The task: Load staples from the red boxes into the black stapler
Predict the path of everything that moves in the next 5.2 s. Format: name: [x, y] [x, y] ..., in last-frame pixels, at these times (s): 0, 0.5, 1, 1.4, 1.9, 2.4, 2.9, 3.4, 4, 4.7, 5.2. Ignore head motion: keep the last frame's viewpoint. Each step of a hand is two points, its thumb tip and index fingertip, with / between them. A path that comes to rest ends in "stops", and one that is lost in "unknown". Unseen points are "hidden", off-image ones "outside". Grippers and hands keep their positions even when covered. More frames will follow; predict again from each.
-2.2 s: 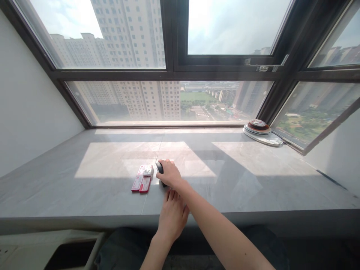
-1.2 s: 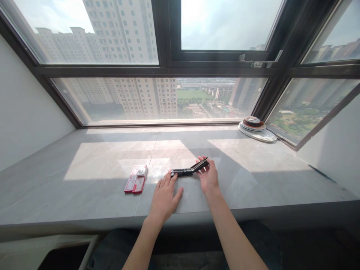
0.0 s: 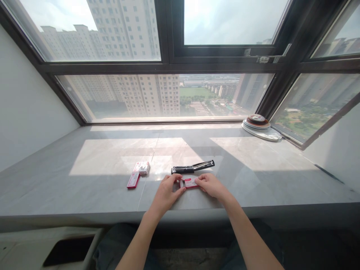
black stapler: [192, 168] [192, 168] [192, 168] [192, 168] [192, 168] [192, 168] [191, 174] [191, 174] [195, 174] [186, 172] [209, 172]
left hand: [184, 188]/[183, 178] [182, 188]/[182, 176] [182, 188]/[181, 176] [181, 182]/[180, 179] [183, 183]/[183, 180] [186, 182]/[187, 181] [180, 179]/[179, 174] [180, 180]/[179, 174] [182, 180]/[180, 176] [175, 178]/[179, 171] [185, 187]/[192, 172]
right hand: [195, 180]/[199, 187] [190, 182]/[190, 185] [194, 181]/[194, 182] [202, 187]/[200, 180] [197, 183]/[197, 182] [194, 184]/[195, 183] [185, 173]/[186, 172] [186, 174]/[188, 175] [213, 168]/[211, 163] [187, 173]/[185, 170] [207, 165]/[205, 166]

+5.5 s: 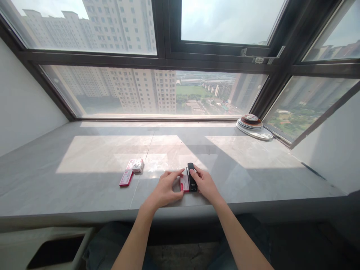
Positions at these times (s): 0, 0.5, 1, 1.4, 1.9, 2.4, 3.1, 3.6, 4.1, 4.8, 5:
black stapler: [192, 177] [191, 176] [190, 176] [190, 177] [190, 177] [190, 178] [190, 176] [190, 175] [189, 177] [218, 165] [234, 163]
red staple box: [184, 183] [179, 190] [179, 190] [179, 190] [179, 190] [179, 190] [179, 190] [179, 190] [180, 192] hidden hidden
red staple box: [126, 178] [125, 177] [152, 186] [183, 183] [182, 185] [182, 185] [182, 185] [182, 185] [181, 189] hidden hidden
red staple box: [131, 164] [131, 164] [131, 164] [131, 164] [133, 173] [135, 181] [184, 181] [183, 180] [182, 181] [215, 170] [232, 167]
small white box: [138, 165] [138, 165] [138, 165] [138, 165] [138, 165] [138, 165] [138, 165] [143, 166] [180, 168] [206, 158] [223, 156]
left hand: [180, 191]/[184, 170] [132, 173]/[122, 170] [155, 193]/[153, 180] [187, 194]/[188, 176] [143, 160]/[147, 151] [137, 188]/[133, 176] [190, 194]/[187, 174] [141, 162]/[135, 160] [176, 165]/[178, 168] [211, 157]/[206, 160] [231, 156]/[222, 157]
right hand: [192, 171]/[190, 168] [197, 170]/[197, 164] [189, 177]/[196, 164] [189, 177]/[190, 170] [189, 177]/[191, 169] [188, 178]/[190, 170] [190, 176]/[189, 173] [190, 185]/[197, 170] [185, 194]/[185, 179] [215, 180]/[216, 175] [231, 176]/[233, 172]

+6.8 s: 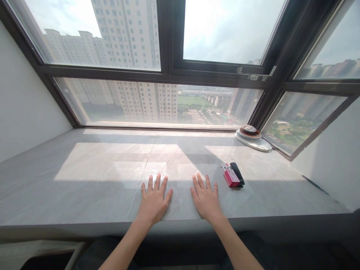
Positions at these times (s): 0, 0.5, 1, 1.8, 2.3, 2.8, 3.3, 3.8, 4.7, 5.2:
black stapler: [238, 174] [238, 174] [238, 174] [238, 174] [236, 173] [183, 176] [190, 181] [190, 181] [191, 182] [182, 180]
red staple box: [231, 183] [231, 183] [231, 183] [231, 183] [231, 184] [176, 188] [169, 185] [162, 183] [177, 193] [174, 194]
red staple box: [231, 180] [231, 180] [231, 180] [231, 180] [231, 180] [176, 184] [161, 179] [145, 174] stops
red staple box: [232, 176] [232, 176] [232, 176] [232, 176] [232, 176] [176, 178] [162, 177] [135, 183] [136, 189] [136, 189]
small white box: [226, 168] [226, 168] [226, 168] [226, 168] [225, 166] [176, 169] [169, 168] stops

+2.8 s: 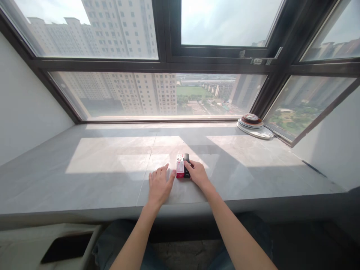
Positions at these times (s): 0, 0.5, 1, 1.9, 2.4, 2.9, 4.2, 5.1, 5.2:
black stapler: [187, 165] [194, 169] [193, 170] [195, 170] [186, 167] [192, 168] stops
red staple box: [180, 176] [173, 174] [167, 172] [181, 181] [178, 182] [180, 185] [178, 182] [186, 182] [187, 182]
red staple box: [180, 173] [165, 169] [150, 164] stops
red staple box: [180, 167] [167, 167] [142, 173] [142, 178] stops
left hand: [173, 173]/[170, 165] [170, 168]/[164, 163] [146, 172]/[141, 171] [184, 185]/[184, 175] [182, 187]/[182, 175] [176, 189]/[176, 183] [179, 188]/[176, 179] [186, 187]/[184, 178] [188, 187]/[184, 175]
right hand: [186, 162]/[187, 170] [194, 166]/[193, 166] [194, 166]/[193, 166] [197, 167]/[194, 159] [187, 159]/[185, 158] [206, 169]/[204, 177] [176, 170]/[177, 171] [195, 177]/[199, 184] [198, 176]/[203, 180]

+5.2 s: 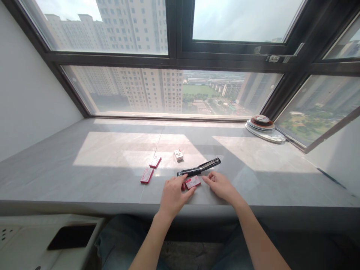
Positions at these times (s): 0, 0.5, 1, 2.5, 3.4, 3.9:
black stapler: [199, 169] [193, 168] [195, 169] [181, 170] [148, 165] [148, 166]
red staple box: [192, 182] [194, 182] [183, 182] hidden hidden [139, 173]
small white box: [178, 155] [178, 155] [178, 155] [174, 161] [141, 159] [142, 160]
left hand: [194, 188]/[190, 175] [197, 186]/[191, 180] [187, 182]/[181, 181] [175, 173]/[175, 162] [146, 171]/[150, 165] [185, 177]/[185, 166]
right hand: [204, 177]/[208, 182] [198, 166]/[196, 160] [197, 172]/[200, 168] [181, 166]/[179, 167] [174, 165]/[176, 156] [200, 178]/[201, 165]

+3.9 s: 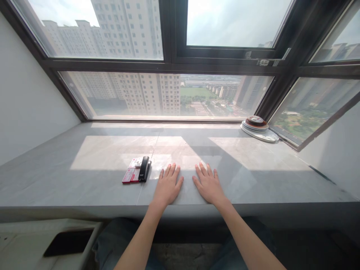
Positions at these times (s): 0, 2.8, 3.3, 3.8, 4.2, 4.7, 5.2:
black stapler: [145, 169] [145, 169] [145, 169] [145, 169] [145, 169] [145, 169] [174, 169]

